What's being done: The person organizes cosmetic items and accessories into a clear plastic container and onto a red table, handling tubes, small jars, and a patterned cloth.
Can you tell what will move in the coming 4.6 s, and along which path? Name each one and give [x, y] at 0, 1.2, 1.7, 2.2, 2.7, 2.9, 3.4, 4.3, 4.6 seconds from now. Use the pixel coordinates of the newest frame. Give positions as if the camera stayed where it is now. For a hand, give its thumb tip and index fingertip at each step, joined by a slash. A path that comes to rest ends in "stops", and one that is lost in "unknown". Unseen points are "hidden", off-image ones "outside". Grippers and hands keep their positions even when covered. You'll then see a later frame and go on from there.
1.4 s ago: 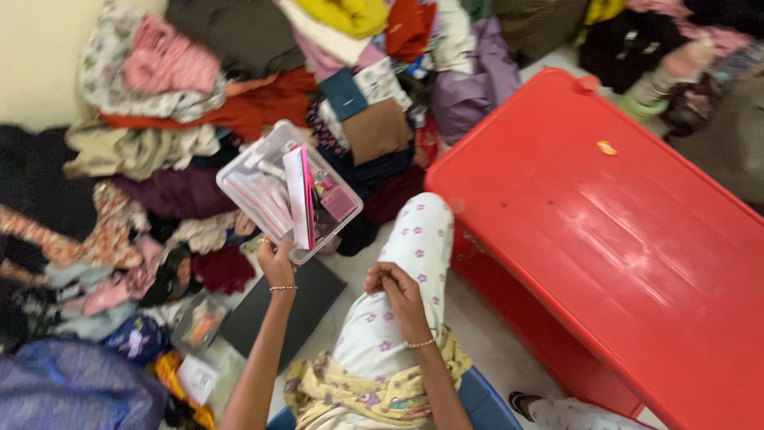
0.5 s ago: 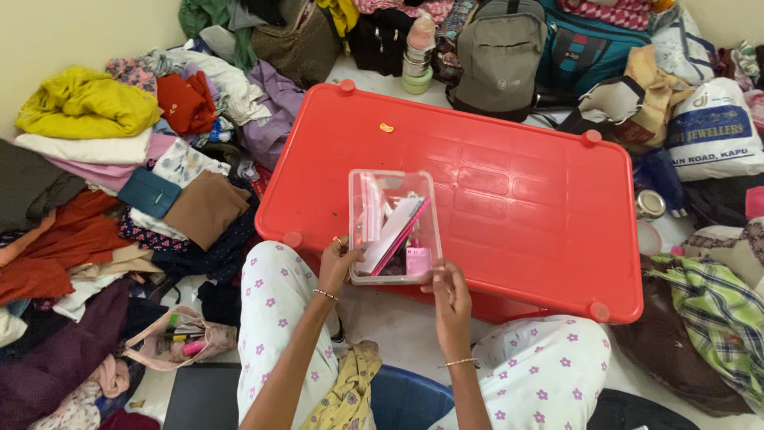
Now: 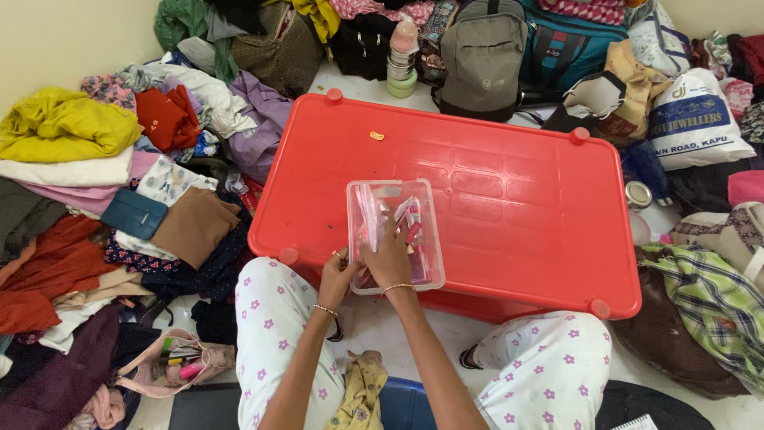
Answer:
clear plastic container: [395, 235] [398, 236] [392, 232] [411, 226] [367, 214] [363, 197] [374, 175] [385, 161] [356, 165]
zip bag with pink and white cards: [380, 221] [384, 148] [399, 152] stops
small pink box: [418, 266] [427, 274] [420, 268] [419, 265] hidden hidden hidden hidden [354, 209]
cream and gold cosmetic tube: hidden [395, 223] [389, 218] [390, 211] hidden hidden hidden [374, 174] [374, 174]
left hand: [360, 262]/[363, 257] [365, 265]/[357, 269] [349, 252]/[347, 255] [379, 249]/[365, 219] [340, 209]/[326, 192] [355, 197]/[336, 177] [391, 192]/[371, 170] [399, 201]/[373, 170] [371, 206]/[340, 176]
right hand: [365, 247]/[392, 217] [409, 149]/[394, 139] [447, 236]/[454, 219] [451, 271]/[442, 254] [427, 281]/[410, 268] [423, 280]/[408, 268] [414, 285]/[401, 280] stops

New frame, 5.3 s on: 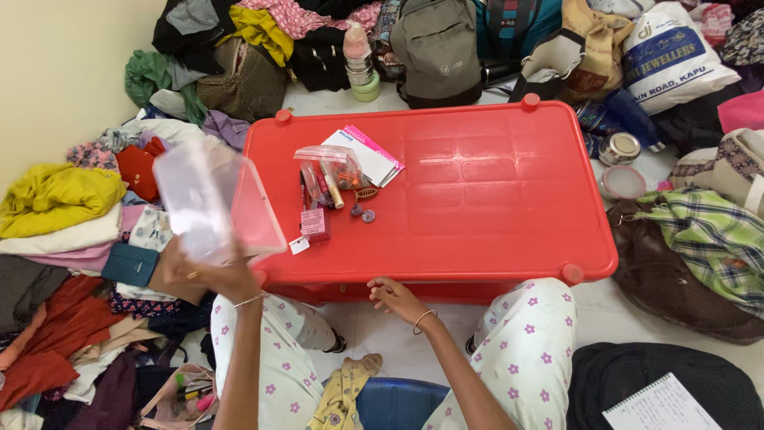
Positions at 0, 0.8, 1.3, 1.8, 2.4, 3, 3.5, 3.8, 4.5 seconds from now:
clear plastic container: [220, 203] [446, 196] [500, 185] stops
yellow patterned cloth: [341, 395] [341, 395] [341, 395] [341, 395] [341, 395] [345, 421] [335, 410] [315, 389] [215, 410]
small purple earrings: [363, 213] [363, 213] [363, 213] [356, 217] [376, 272] [411, 285] [406, 294] [396, 300] [383, 313]
left hand: [236, 231]/[185, 241] [405, 230]/[401, 227] [442, 222]/[439, 220] [351, 219]/[352, 217] [355, 278]/[356, 265] [355, 422]/[344, 382] [332, 354]/[340, 343] [280, 323]/[305, 316] [214, 397]/[228, 368]
right hand: [375, 290]/[370, 288] [488, 248]/[507, 235] [509, 249]/[533, 243] [419, 256]/[413, 252] [383, 268]/[377, 253] [412, 273]/[402, 258] [418, 275]/[396, 265] [408, 286]/[387, 269] [385, 303]/[367, 296]

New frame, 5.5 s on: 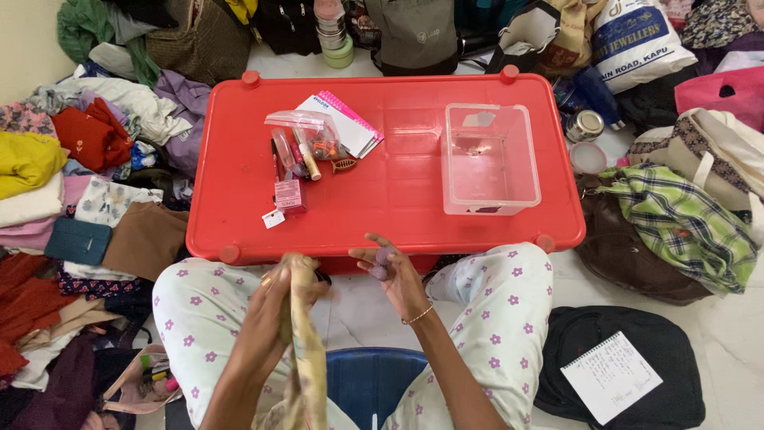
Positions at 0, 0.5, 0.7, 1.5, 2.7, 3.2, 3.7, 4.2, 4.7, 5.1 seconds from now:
yellow patterned cloth: [306, 346] [329, 368] [342, 325] [346, 325] [356, 335] [359, 329] [343, 326] [348, 341] [340, 364] [341, 369]
small purple earrings: [382, 263] [391, 254] [398, 257] [389, 258] [401, 248] [406, 247] [406, 245] [400, 250] [402, 252] [410, 259]
left hand: [291, 271]/[312, 275] [371, 249]/[358, 250] [351, 245]/[351, 236] [372, 254]/[373, 251] [385, 259]/[383, 252] [380, 263]/[380, 259] [375, 257]/[373, 244] [383, 254]/[375, 242] [398, 265]/[400, 256] [411, 294]/[409, 275]
right hand: [389, 253]/[368, 237] [404, 240]/[387, 232] [412, 243]/[396, 237] [405, 245]/[386, 239] [395, 245]/[403, 234] [405, 244]/[405, 228] [407, 241]/[403, 225] [407, 234]/[394, 222] [405, 237]/[389, 227] [413, 241]/[401, 233]

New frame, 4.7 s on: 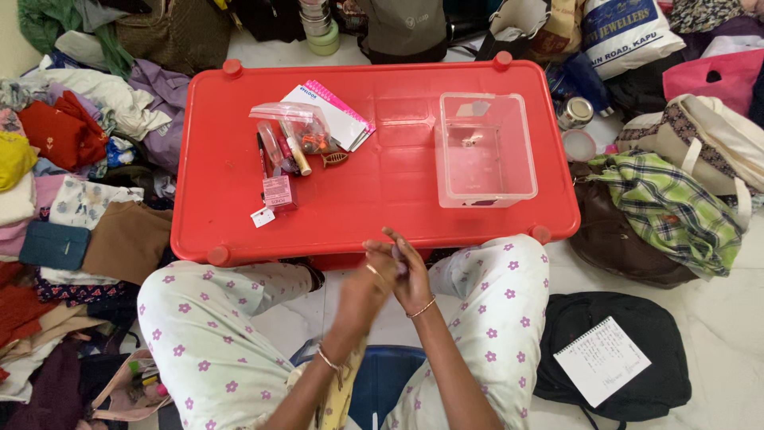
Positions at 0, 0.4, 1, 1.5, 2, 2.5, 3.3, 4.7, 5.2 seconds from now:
yellow patterned cloth: [341, 382] [343, 387] [343, 351] [339, 358] [356, 350] [344, 353] [329, 371] [334, 345] [328, 391]
small purple earrings: [399, 256] [407, 263] [395, 259] [389, 266] [375, 259] [377, 257] [390, 252] [402, 250] [404, 247]
left hand: [396, 271]/[399, 262] [410, 300]/[408, 280] [374, 254]/[370, 246] [375, 262]/[370, 253] [364, 266]/[372, 259] [352, 254]/[347, 248] [356, 261]/[349, 250] [327, 244]/[329, 238] [389, 278]/[388, 271]
right hand: [402, 241]/[385, 231] [409, 244]/[397, 235] [412, 240]/[388, 229] [412, 240]/[384, 231] [386, 257]/[374, 237] [387, 256]/[373, 246] [396, 249]/[382, 238] [409, 244]/[396, 232] [409, 241]/[397, 227]

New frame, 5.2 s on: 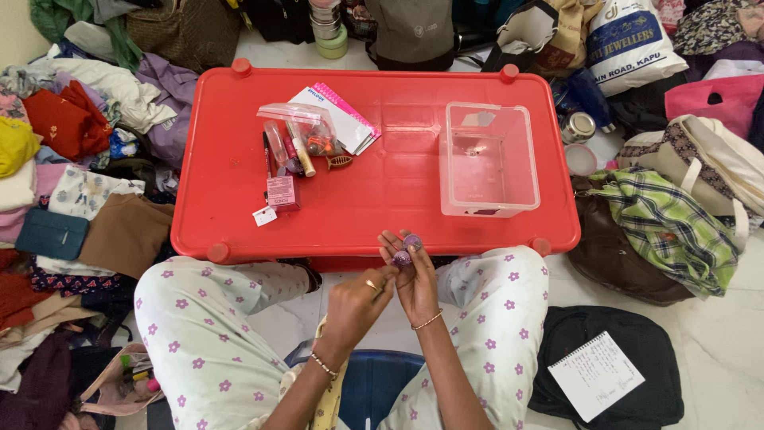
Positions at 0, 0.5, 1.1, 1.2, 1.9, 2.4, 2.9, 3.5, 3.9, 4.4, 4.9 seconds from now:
clear plastic container: [489, 159] [489, 159] [489, 159] [489, 159] [489, 159] [489, 159] [489, 159] [489, 159] [490, 175] [439, 210] [426, 235]
yellow patterned cloth: [327, 392] [332, 393] [323, 387] [323, 385] [337, 350] [330, 339] [332, 335] [335, 327] [345, 326] [334, 323] [345, 359]
small purple earrings: [407, 251] [412, 249] [431, 245] [432, 244] [389, 258] [480, 183] [470, 183] [349, 188] stops
left hand: [392, 281]/[391, 274] [404, 295]/[397, 294] [362, 312]/[353, 309] [356, 300]/[357, 288] [363, 264]/[361, 255] [345, 256]/[347, 256] [334, 251]/[341, 254] [331, 258]/[331, 253] [353, 276]/[344, 259] [333, 311]/[336, 291] [355, 360]/[327, 345]
right hand: [412, 245]/[401, 231] [418, 243]/[406, 230] [438, 240]/[428, 225] [438, 239]/[427, 225] [394, 255]/[381, 251] [483, 180]/[477, 176] [474, 177]/[472, 175] [373, 192]/[391, 173] [504, 210]/[521, 228] [498, 217]/[498, 207] [471, 229]/[484, 204]

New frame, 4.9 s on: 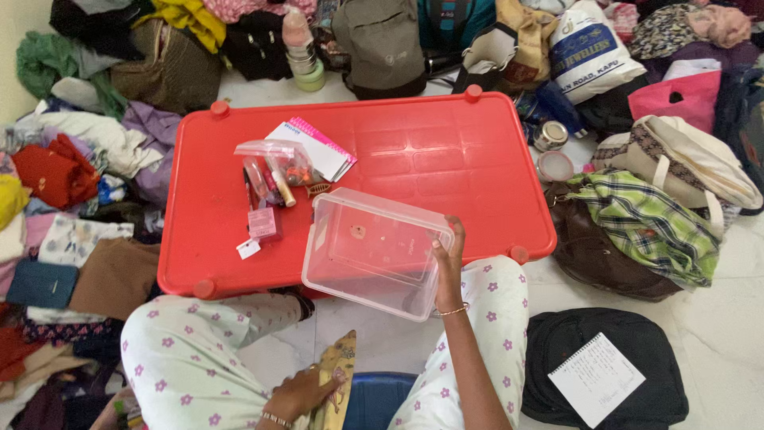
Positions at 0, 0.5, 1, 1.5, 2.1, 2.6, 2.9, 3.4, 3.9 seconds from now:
clear plastic container: [378, 253] [370, 265] [349, 280] [335, 289] [337, 283] [347, 292] [357, 274] [371, 253] [366, 249]
yellow patterned cloth: [333, 382] [319, 378] [314, 318] [304, 337] [309, 358] [327, 372] [334, 360] [320, 357] [309, 369]
left hand: [342, 382]/[315, 369] [323, 343]/[328, 329] [332, 234]/[315, 220] [326, 242]/[291, 240] [378, 271]/[372, 232] [372, 302]/[385, 286] [385, 300]/[389, 283] [333, 265]/[335, 264] [332, 252]/[332, 242]
right hand: [435, 242]/[449, 217] [424, 246]/[436, 226] [395, 270]/[406, 240] [388, 269]/[391, 237] [391, 264]/[390, 231] [407, 267]/[401, 231] [411, 260]/[408, 223] [416, 262]/[427, 220] [409, 263]/[419, 222]

